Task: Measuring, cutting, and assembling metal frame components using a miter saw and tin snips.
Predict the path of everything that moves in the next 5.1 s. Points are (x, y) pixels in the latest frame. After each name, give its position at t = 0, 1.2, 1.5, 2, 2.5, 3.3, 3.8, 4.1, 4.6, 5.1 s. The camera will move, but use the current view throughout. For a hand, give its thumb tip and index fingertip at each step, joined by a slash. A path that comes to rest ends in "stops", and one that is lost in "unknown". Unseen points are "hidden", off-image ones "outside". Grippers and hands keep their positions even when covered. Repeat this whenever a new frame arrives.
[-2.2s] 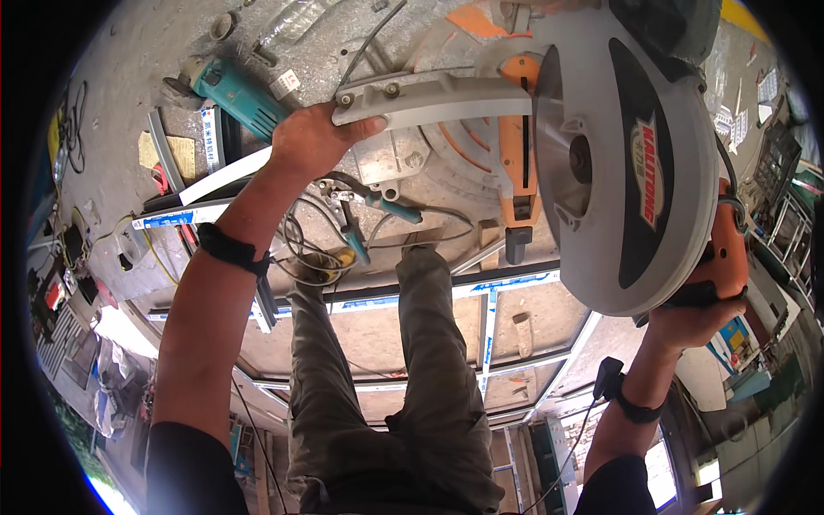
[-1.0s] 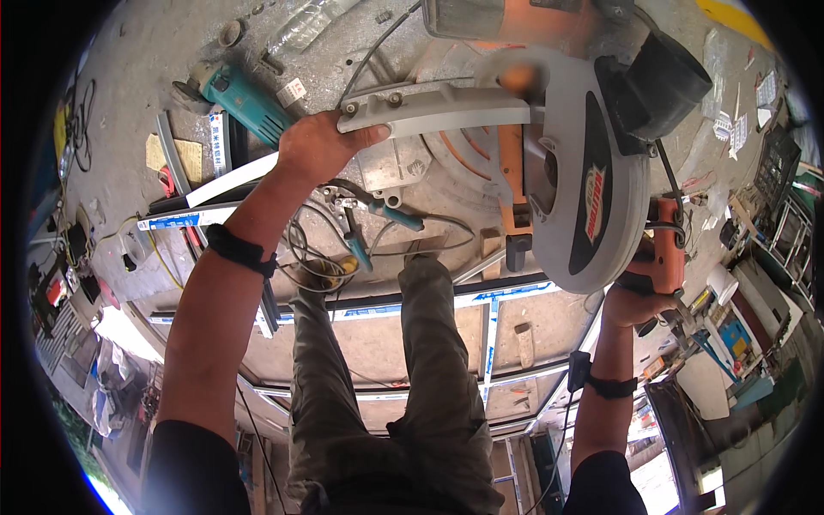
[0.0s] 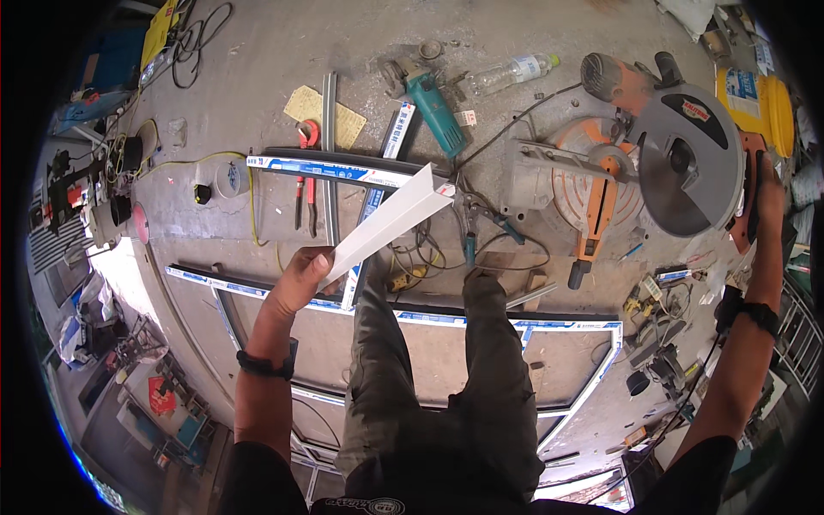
white angled metal strip: (380, 228) (331, 141) (321, 159) (289, 187) (306, 211) (314, 209) (288, 214) (281, 209) (293, 212) (285, 200)
dark frame profile with blue and white film: (345, 169) (330, 162) (313, 191) (291, 206) (303, 226) (314, 229) (284, 228) (280, 219) (295, 224) (289, 183)
left hand: (330, 256)/(348, 272) (330, 146)/(342, 152) (303, 178)/(317, 169) (279, 207)/(318, 190) (270, 204)/(303, 190) (278, 161)/(294, 153) (216, 151)/(231, 144) (205, 156)/(220, 144) (216, 168)/(232, 157) (206, 185)/(223, 167)
right hand: (762, 154)/(753, 162) (400, 183)/(402, 157) (377, 217)/(379, 189) (356, 259)/(354, 223) (349, 257)/(350, 229) (324, 230)/(330, 212) (352, 280)/(354, 230) (352, 284)/(337, 235) (371, 271)/(358, 251) (370, 254)/(354, 209)

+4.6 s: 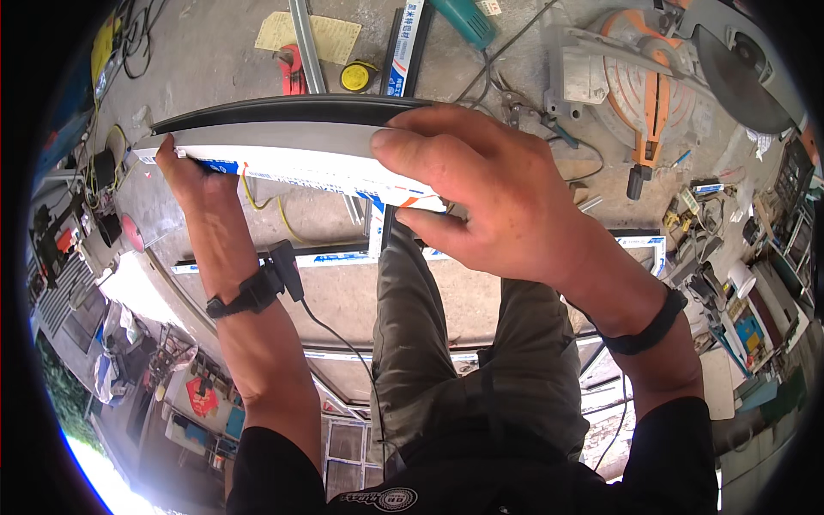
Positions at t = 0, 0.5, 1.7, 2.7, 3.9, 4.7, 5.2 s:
white angled metal strip: (277, 142) (269, 139) (298, 156) (196, 177) (258, 208) (195, 184) (219, 249)
dark frame profile with blue and white film: (281, 154) (270, 115) (301, 114) (203, 165) (226, 192) (188, 189) (223, 234)
left hand: (172, 130)/(192, 111) (161, 153)/(182, 126) (161, 211)/(184, 144) (262, 215)/(243, 176) (397, 261)/(292, 209) (337, 256)/(257, 176) (167, 208)/(185, 190)
right hand: (416, 191)/(392, 156) (411, 163)/(383, 56) (435, 123)/(489, 10) (358, 190)/(334, 15) (129, 379)/(87, 231) (166, 323)/(107, 163) (329, 356)/(324, 247)

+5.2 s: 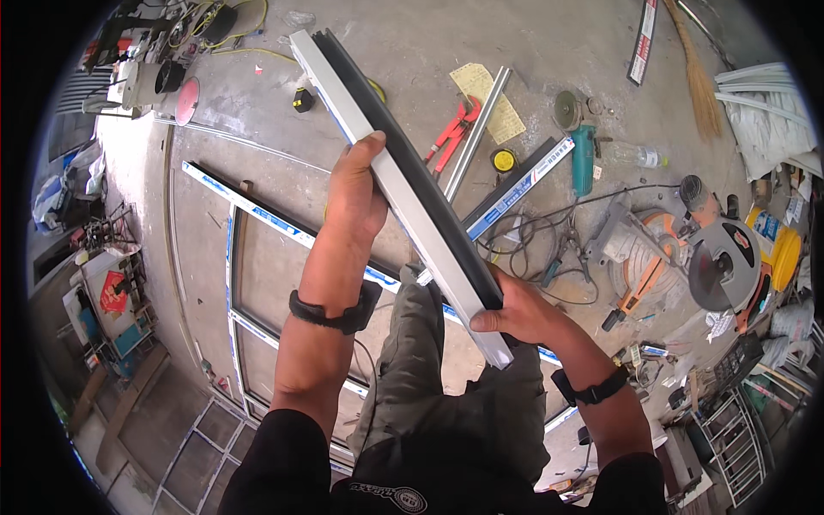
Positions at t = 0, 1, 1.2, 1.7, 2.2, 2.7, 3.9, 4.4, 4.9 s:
orange and grey miter saw: (722, 264) (722, 264) (722, 264) (722, 264) (722, 264) (722, 264) (703, 270) (686, 288) (678, 296)
white angled metal strip: (402, 206) (314, 186) (320, 162) (328, 140) (339, 138) stops
dark frame profile with blue and white film: (415, 200) (318, 181) (321, 160) (325, 146) (340, 141) stops
narrow silver metal strip: (469, 152) (469, 152) (469, 152) (469, 152) (494, 152) (665, 209) (675, 257) stops
left hand: (378, 137)/(389, 137) (320, 173)/(317, 177) (329, 152)/(322, 160) (332, 145)/(313, 141) (451, 195)/(438, 176) (503, 197)/(505, 190) (606, 232)/(594, 205) (600, 228)/(590, 204) (604, 232)/(587, 201)
right hand: (470, 329)/(468, 260) (421, 265)/(410, 238) (491, 245)/(480, 224) (494, 238)/(496, 229) (475, 279)/(480, 268) (492, 274)/(490, 264) (762, 367)/(762, 357) (763, 331)/(757, 323) (737, 341)/(723, 322)

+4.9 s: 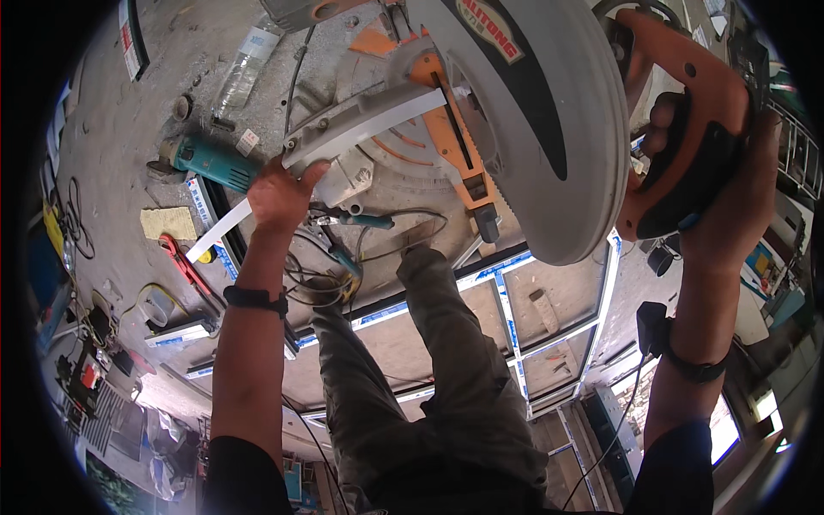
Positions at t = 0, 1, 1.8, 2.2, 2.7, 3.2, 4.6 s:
orange and grey miter saw: (534, 103) (548, 146) (554, 145) (562, 147) (558, 148) (543, 145) (527, 143)
right hand: (760, 115)/(682, 80) (744, 204)/(665, 135) (740, 210)/(658, 131) (742, 221)/(654, 144) (739, 216)/(653, 141) (735, 212)/(656, 141) (718, 223)/(645, 149)

